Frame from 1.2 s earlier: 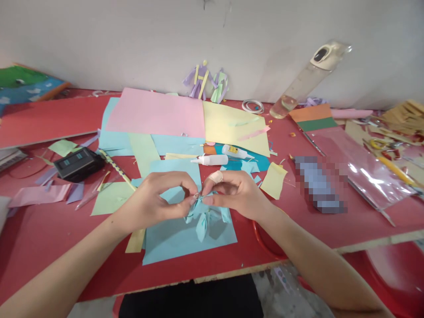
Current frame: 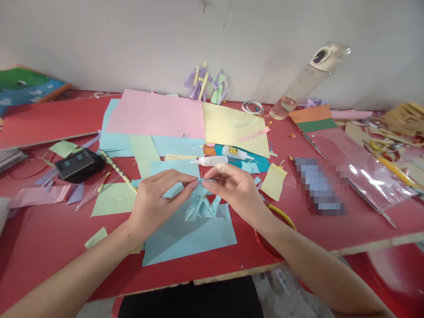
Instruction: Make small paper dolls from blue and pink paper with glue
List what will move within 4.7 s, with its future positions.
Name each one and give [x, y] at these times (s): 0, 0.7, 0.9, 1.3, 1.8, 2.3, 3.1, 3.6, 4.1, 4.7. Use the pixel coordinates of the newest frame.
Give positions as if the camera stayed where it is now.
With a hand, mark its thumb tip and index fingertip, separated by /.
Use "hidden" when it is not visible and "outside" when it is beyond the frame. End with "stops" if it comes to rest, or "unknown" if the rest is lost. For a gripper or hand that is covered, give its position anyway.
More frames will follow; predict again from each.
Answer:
light blue paper doll: [200, 200] [198, 199] [197, 200] [195, 203] [196, 198] [196, 200] [196, 197] [196, 199] [194, 201] [196, 192]
right hand: [202, 183]/[207, 181] [204, 185]/[205, 186] [203, 187]/[203, 185] [201, 188]/[203, 186] [203, 183]/[207, 180] [202, 185]/[207, 178] [203, 186]/[206, 182] [203, 183]/[206, 181] [205, 186]/[196, 189] [211, 179]/[202, 176]

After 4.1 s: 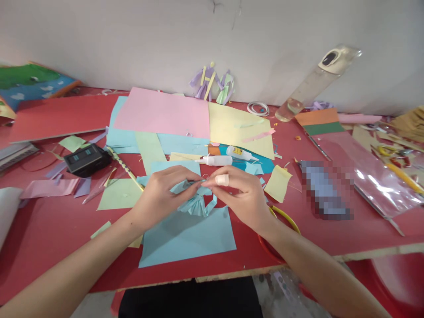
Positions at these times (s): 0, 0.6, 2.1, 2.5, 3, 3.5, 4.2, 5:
light blue paper doll: [199, 199] [201, 190] [202, 191] [203, 191] [203, 191] [200, 194] [200, 201] [200, 196]
left hand: [198, 182]/[203, 185] [197, 183]/[208, 177] [196, 178]/[202, 173] [197, 179]/[202, 173] [197, 177]/[205, 170] [195, 179]/[205, 178] [200, 186]/[205, 182] [197, 182]/[205, 187]
right hand: [210, 185]/[201, 187] [216, 178]/[207, 174] [216, 174]/[214, 165] [215, 171]/[212, 164] [215, 172]/[212, 165] [211, 177]/[213, 167] [207, 183]/[206, 170] [208, 182]/[207, 168]

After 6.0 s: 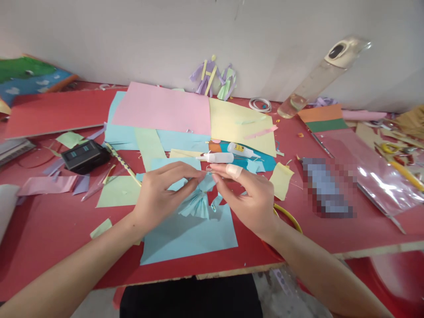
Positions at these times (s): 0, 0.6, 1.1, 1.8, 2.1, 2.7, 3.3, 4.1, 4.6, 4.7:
right hand: [218, 176]/[209, 169] [220, 177]/[215, 169] [220, 176]/[217, 170] [218, 175]/[219, 162] [212, 177]/[215, 158] [212, 181]/[212, 163] [215, 179]/[216, 163] [215, 178]/[217, 159] [237, 155]/[228, 142] [240, 152]/[233, 138]

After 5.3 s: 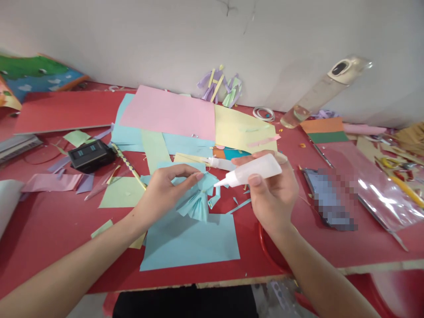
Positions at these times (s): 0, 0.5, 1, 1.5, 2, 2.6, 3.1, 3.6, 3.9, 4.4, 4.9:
white glue bottle with yellow label: [252, 171] [254, 168] [250, 178] [246, 189] stops
white glue bottle with yellow label: hidden hidden [223, 162] [231, 150] [244, 169] [249, 171] [246, 172] [247, 173] [250, 173] [260, 176] [228, 165]
left hand: [203, 173]/[202, 181] [204, 175]/[203, 183] [201, 172]/[201, 179] [202, 172]/[200, 178] [201, 171]/[200, 179] [203, 175]/[203, 182] [204, 178]/[203, 184] [203, 179]/[203, 185] [202, 177]/[202, 183] [201, 175]/[200, 180] [207, 184]/[209, 189]
right hand: [247, 173]/[255, 159] [250, 168]/[253, 159] [234, 163]/[234, 148] [232, 158]/[235, 150] [247, 160]/[241, 168] [249, 168]/[247, 169] [242, 168]/[244, 167] [243, 170]/[245, 170] [246, 169]/[247, 169] [261, 171]/[257, 171] [225, 175]/[229, 162]

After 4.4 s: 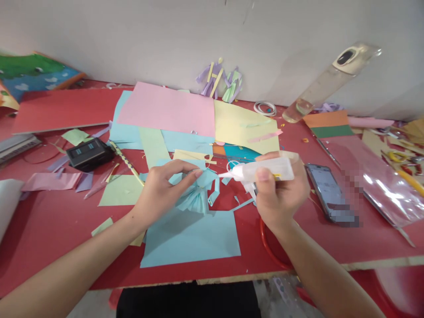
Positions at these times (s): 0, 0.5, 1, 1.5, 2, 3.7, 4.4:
light blue paper doll: [199, 191] [206, 197] [205, 196] [203, 198] [201, 198] [197, 193] [199, 197]
white glue bottle with yellow label: [261, 171] [228, 161] [226, 162] [227, 164] [228, 164] [256, 185] [240, 182]
left hand: [200, 171]/[200, 177] [207, 181]/[208, 186] [209, 183]/[211, 188] [208, 183]/[208, 188] [206, 180]/[205, 184] [201, 168]/[200, 174] [206, 171]/[205, 175]
right hand: [261, 166]/[258, 166] [224, 171]/[229, 158] [219, 182]/[225, 159] [217, 186]/[223, 163] [216, 184]/[221, 164] [261, 195]/[247, 170] [231, 190]/[234, 172]

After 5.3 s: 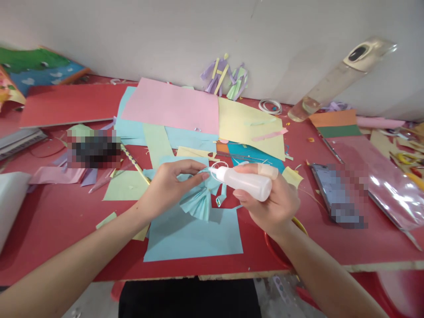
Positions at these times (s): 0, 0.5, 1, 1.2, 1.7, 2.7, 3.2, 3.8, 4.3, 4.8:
white glue bottle with yellow label: [243, 181] [240, 187] [248, 159] [251, 149] [232, 157] [232, 157] [232, 156] [254, 182] [244, 181] [242, 181]
left hand: [210, 173]/[209, 172] [208, 173]/[209, 172] [207, 172]/[206, 171] [208, 173]/[209, 172] [211, 177]/[218, 174] [209, 179]/[221, 176] [211, 175]/[216, 171] [208, 171]/[211, 168] [212, 173]/[213, 173] [211, 175]/[214, 171]

